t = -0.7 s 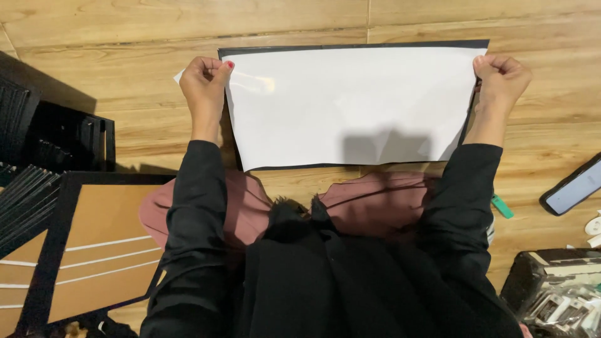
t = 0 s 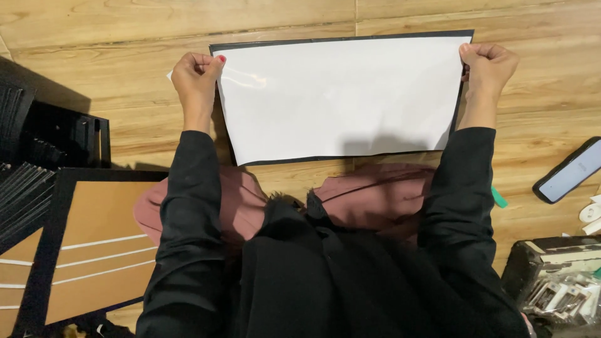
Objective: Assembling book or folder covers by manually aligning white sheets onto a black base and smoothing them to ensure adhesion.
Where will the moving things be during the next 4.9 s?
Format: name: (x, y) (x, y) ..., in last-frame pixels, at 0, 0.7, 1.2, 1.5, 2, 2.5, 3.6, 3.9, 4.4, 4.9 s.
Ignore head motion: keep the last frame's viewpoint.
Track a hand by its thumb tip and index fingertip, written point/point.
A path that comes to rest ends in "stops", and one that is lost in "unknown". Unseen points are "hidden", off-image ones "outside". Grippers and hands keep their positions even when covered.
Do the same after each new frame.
left hand: (220, 56)/(213, 67) (218, 60)/(204, 69) (229, 69)/(212, 77) (220, 70)/(205, 71) (329, 90)/(320, 54) (282, 110)/(257, 84) (376, 130)/(381, 73) (379, 135)/(383, 71) (410, 133)/(425, 75) (388, 126)/(390, 68)
right hand: (461, 44)/(464, 51) (462, 45)/(465, 56) (464, 44)/(471, 54) (464, 45)/(470, 49) (346, 61)/(381, 35) (462, 106)/(484, 102) (457, 77)/(462, 78) (456, 74)/(461, 85) (456, 99)/(460, 109) (384, 84)/(413, 48)

